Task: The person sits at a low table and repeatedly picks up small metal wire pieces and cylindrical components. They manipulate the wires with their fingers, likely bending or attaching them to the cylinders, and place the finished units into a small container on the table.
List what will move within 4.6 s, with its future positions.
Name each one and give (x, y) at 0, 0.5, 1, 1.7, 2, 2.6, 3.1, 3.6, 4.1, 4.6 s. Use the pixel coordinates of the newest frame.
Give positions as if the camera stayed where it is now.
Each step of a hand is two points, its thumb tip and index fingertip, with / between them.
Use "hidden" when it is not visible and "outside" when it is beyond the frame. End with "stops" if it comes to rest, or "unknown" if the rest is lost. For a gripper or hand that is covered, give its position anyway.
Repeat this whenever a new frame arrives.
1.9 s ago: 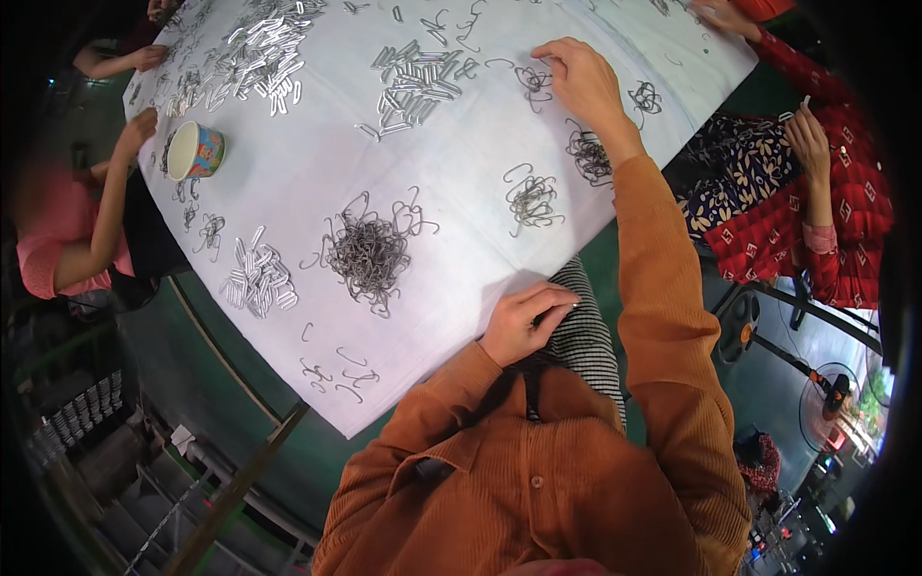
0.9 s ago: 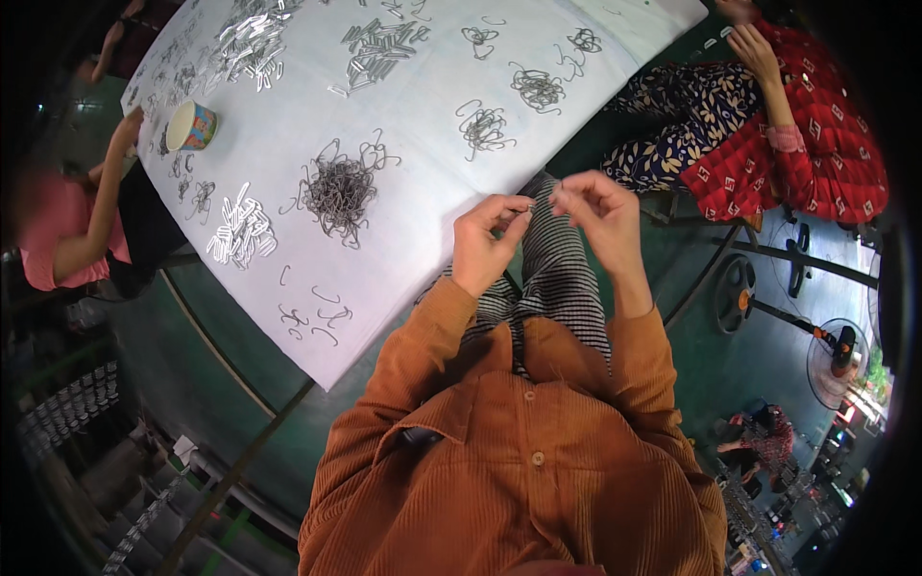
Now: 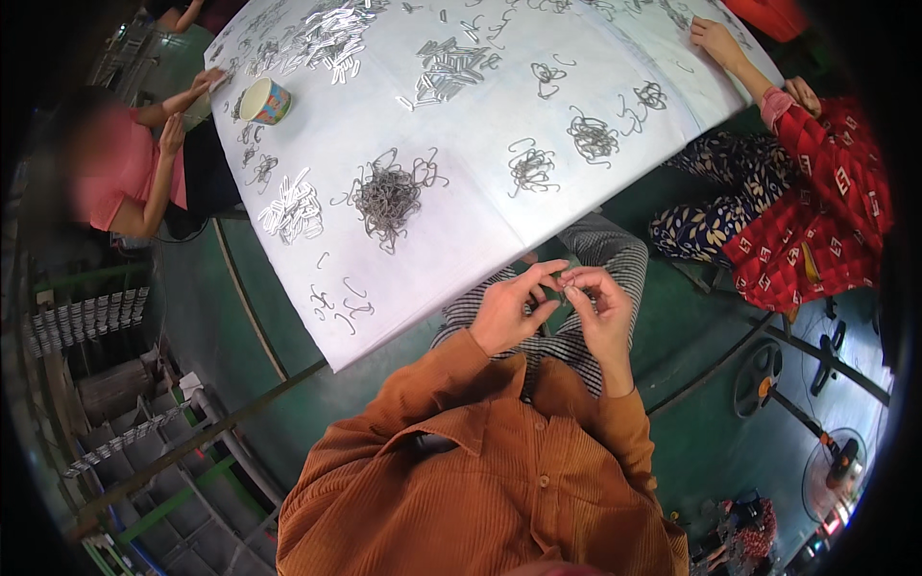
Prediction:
chain of linked metal pieces: (562, 282) (584, 268) (567, 277) (570, 270) (564, 281) (559, 285) (563, 292) (574, 292) (578, 269) (584, 265)
bent wire hook: hidden hidden hidden hidden hidden hidden (516, 90) (592, 214) (606, 256) (589, 264)
small silver cylindrical piece: (405, 104) (412, 107) (471, 141) (570, 264) hidden hidden hidden hidden hidden hidden
left hand: (552, 301)/(561, 265) (407, 106)/(397, 110) (463, 158)/(467, 140) (562, 274)/(569, 258) (557, 285)/(566, 271) (548, 295)/(557, 279) (553, 298)/(563, 286) (566, 298)/(573, 282) (573, 281)/(574, 263) (572, 276)/(575, 257)
right hand: (568, 291)/(572, 287) (588, 273)/(591, 268) (572, 283)/(576, 279) (578, 276)/(582, 268) (579, 122)/(573, 111) (536, 104)/(534, 101) (527, 94)/(520, 86) (601, 206)/(593, 203) (605, 262)/(608, 260) (596, 266)/(601, 266)

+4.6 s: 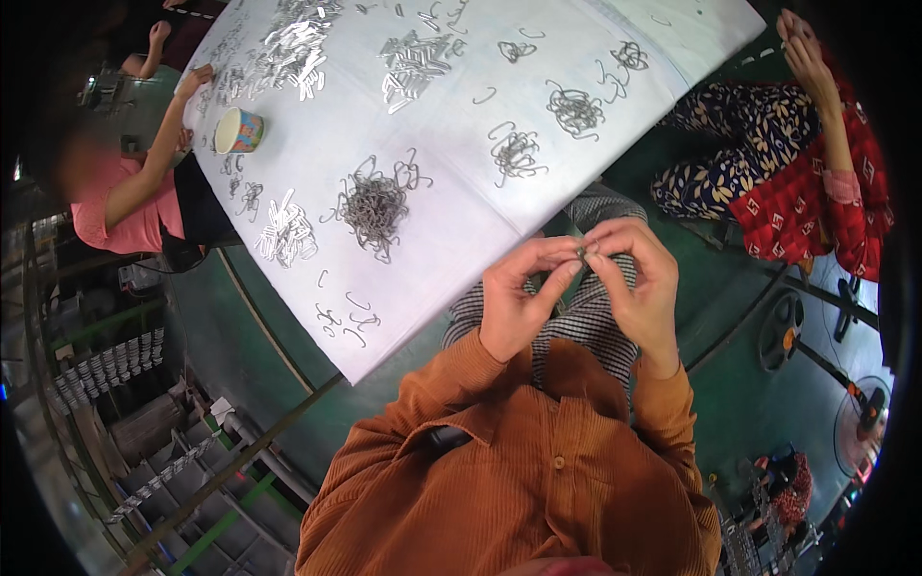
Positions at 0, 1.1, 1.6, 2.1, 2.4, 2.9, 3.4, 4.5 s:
chain of linked metal pieces: (581, 252) (516, 210) (568, 238) (557, 258) (547, 271) (550, 268) (567, 248) (591, 267)
bent wire hook: (585, 251) hidden (567, 230) hidden hidden hidden hidden hidden
bent wire hook: (486, 96) (486, 96) (486, 96) (486, 96) (482, 87) (544, 136) (576, 245) hidden
left hand: (570, 264)/(571, 243) (502, 200)/(505, 173) (559, 239)/(561, 217) (549, 266)/(556, 248) (538, 278)/(545, 261) (542, 273)/(549, 257) (559, 255)/(562, 238) (450, 71)/(458, 56)
right hand: (593, 252)/(599, 251) (574, 254)/(582, 253) (580, 250)/(588, 249) (536, 121)/(536, 117) (491, 84)/(492, 82) (554, 143)/(550, 142) (578, 254)/(577, 250) (605, 269)/(603, 266)

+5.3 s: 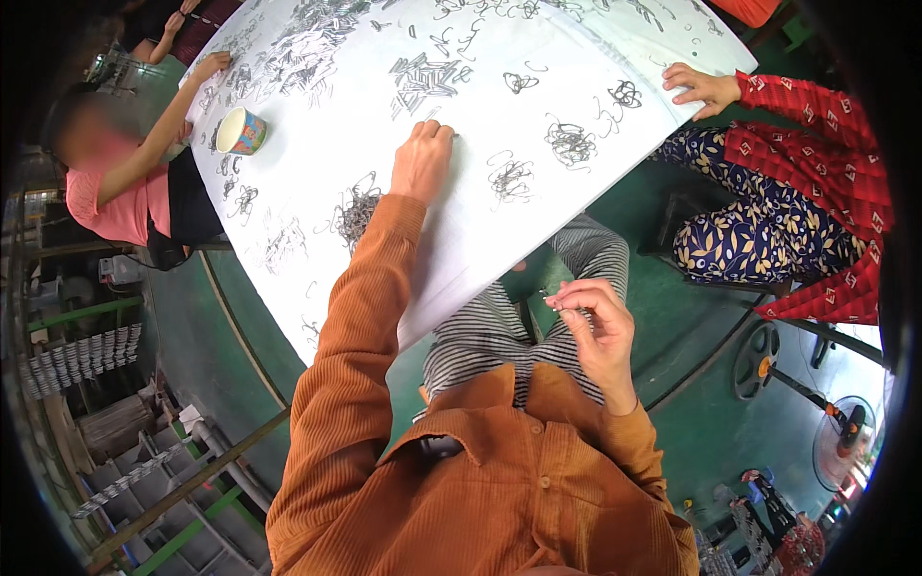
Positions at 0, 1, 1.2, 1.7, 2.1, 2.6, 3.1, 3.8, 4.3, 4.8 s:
chain of linked metal pieces: (549, 298) (553, 288) (554, 284) (557, 308) (557, 315) (561, 309) (569, 319) (579, 323) (573, 313) (567, 316)
bent wire hook: (536, 68) (536, 68) (536, 68) (536, 68) (549, 70) (574, 183) (574, 323) (581, 324) hidden hidden
small silver cylindrical piece: (454, 135) (546, 281) (549, 280) hidden hidden hidden hidden hidden hidden hidden
left hand: (445, 140)/(448, 134) (545, 287)/(545, 276) (546, 286)/(546, 273) (548, 310)/(551, 302) (550, 318)/(556, 306) (552, 315)/(557, 301) (558, 322)/(562, 308) (566, 334)/(575, 308) (460, 200)/(462, 177) (459, 159)/(463, 149)
right hand: (563, 306)/(562, 304) (558, 300)/(561, 294) (561, 297)/(563, 291) (587, 242)/(586, 236) (552, 68)/(555, 67) (578, 157)/(577, 168) (575, 332)/(578, 325) (576, 333)/(582, 327) (595, 331)/(600, 329) (584, 326)/(589, 324)

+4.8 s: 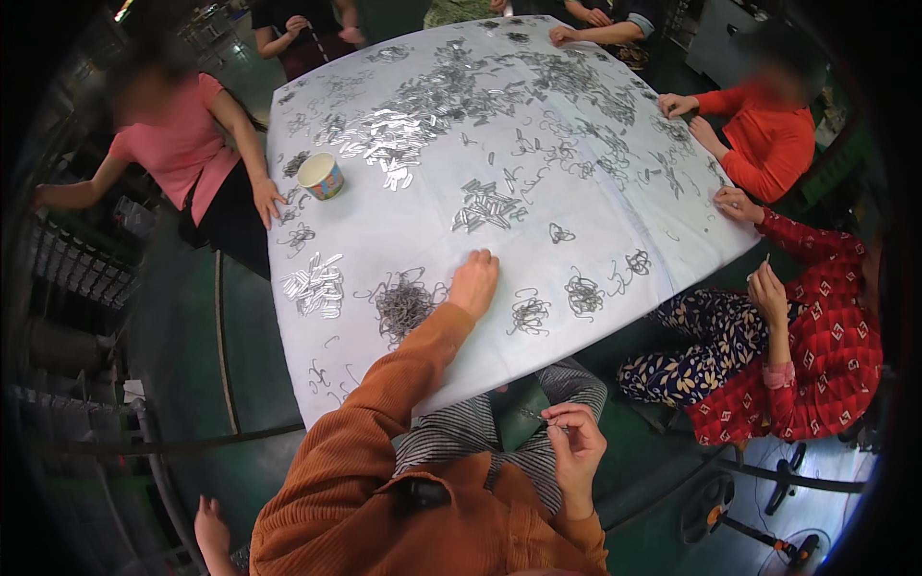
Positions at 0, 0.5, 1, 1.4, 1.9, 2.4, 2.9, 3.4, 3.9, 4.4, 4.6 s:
chain of linked metal pieces: (536, 416) (550, 413) (548, 408) (552, 410) (574, 438) (556, 455) (566, 454) (566, 457) (565, 457) (567, 446) (573, 441)
small tangle of wire hooks: (560, 233) (560, 233) (560, 233) (560, 233) (560, 233) (565, 258) (562, 259) (556, 259) (562, 266) (569, 275) (569, 275)
bent wire hook: hidden hidden hidden hidden hidden hidden hidden hidden (549, 251) (578, 326) (607, 452)
small silver cylindrical piece: (487, 253) (543, 400) (531, 410) (541, 415) hidden hidden hidden hidden hidden hidden hidden
left hand: (483, 276)/(488, 268) (541, 395)/(543, 382) (541, 410)/(544, 398) (541, 416)/(544, 404) (568, 449)/(573, 440) (552, 456)/(557, 450) (560, 457)/(566, 450) (559, 460)/(566, 454) (560, 461)/(567, 453) (565, 451)/(570, 441) (570, 447)/(575, 434)
right hand: (547, 427)/(551, 425) (549, 421)/(553, 421) (546, 418)/(548, 416) (547, 419)/(551, 418) (600, 414)/(597, 401) (586, 270)/(570, 254) (572, 260)/(568, 255) (557, 261)/(563, 258) (553, 258)/(554, 254) (583, 321)/(584, 325) (611, 443)/(615, 444)

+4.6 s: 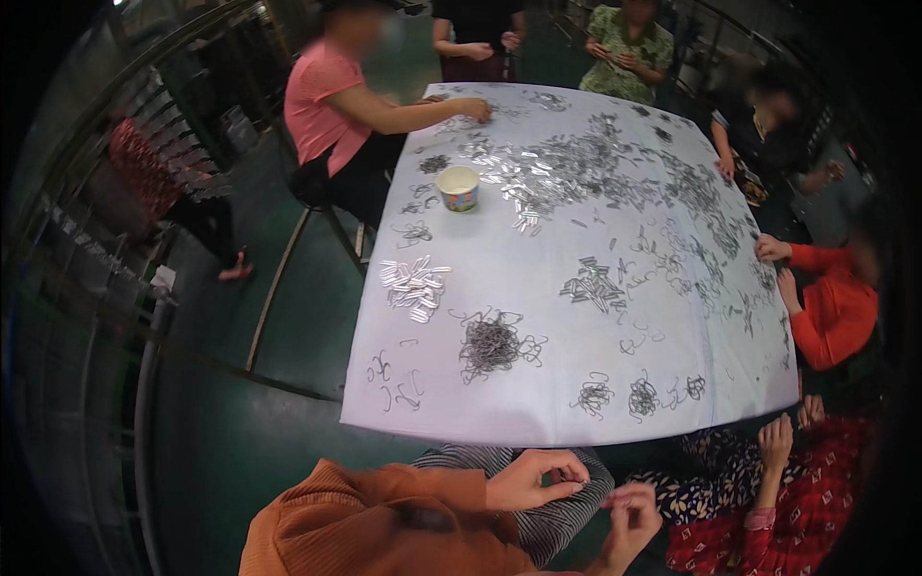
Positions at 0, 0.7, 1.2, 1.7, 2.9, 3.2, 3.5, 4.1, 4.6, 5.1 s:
bent wire hook: (606, 504) (594, 491) (592, 490) (593, 495) hidden hidden hidden hidden hidden hidden
left hand: (574, 489)/(583, 479) (580, 494)/(591, 483) (577, 493)/(587, 485) (579, 496)/(591, 488) (578, 498)/(589, 490) (578, 498)/(590, 490) (578, 498)/(590, 490) (577, 499)/(589, 491) (576, 500)/(593, 487) (581, 487)/(603, 472)
right hand: (613, 497)/(616, 499) (588, 499)/(594, 498) (589, 501)/(596, 502) (589, 501)/(595, 502) (585, 500)/(591, 501) (585, 500)/(592, 500) (585, 499)/(591, 501) (584, 501)/(591, 502) (588, 501)/(593, 504) (593, 499)/(598, 502)

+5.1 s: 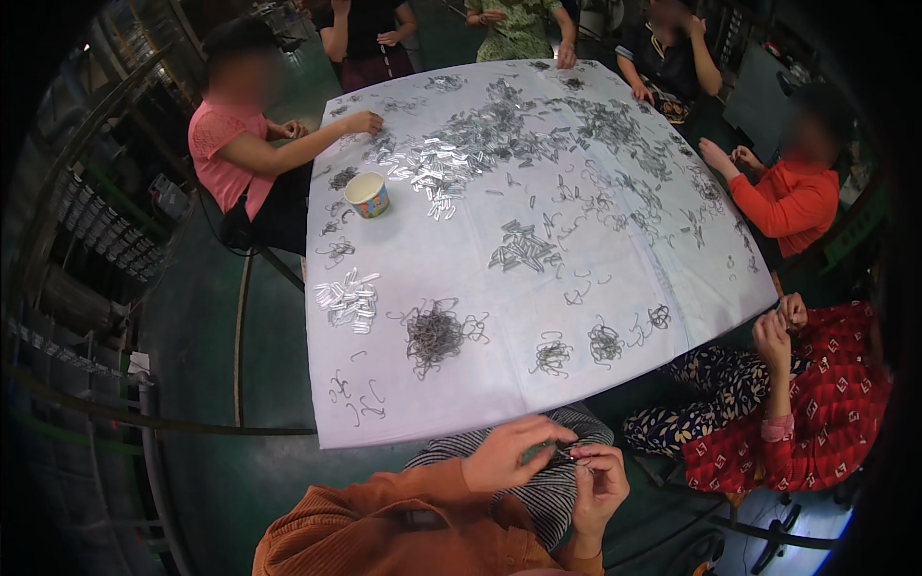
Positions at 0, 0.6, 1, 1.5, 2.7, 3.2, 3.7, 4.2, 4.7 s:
chain of linked metal pieces: (566, 452) (540, 445) (551, 450) (550, 456) (551, 455) (553, 453) (557, 458) stops
small silver cylindrical piece: hidden hidden hidden hidden (499, 242) (534, 369) (555, 449) (552, 457) hidden
left hand: (557, 454)/(574, 435) (396, 562)/outside outside outside (498, 258)/(499, 253) (534, 363)/(539, 358) (549, 454)/(558, 445) (546, 459)/(554, 453) (553, 461)/(560, 456)
right hand: (576, 463)/(581, 464) (575, 458)/(580, 459) (570, 452)/(576, 455) (566, 460)/(571, 462) (558, 462)/(561, 463) (553, 458)/(558, 459) (558, 467)/(562, 467) (553, 462)/(557, 463) (621, 397)/(621, 391)

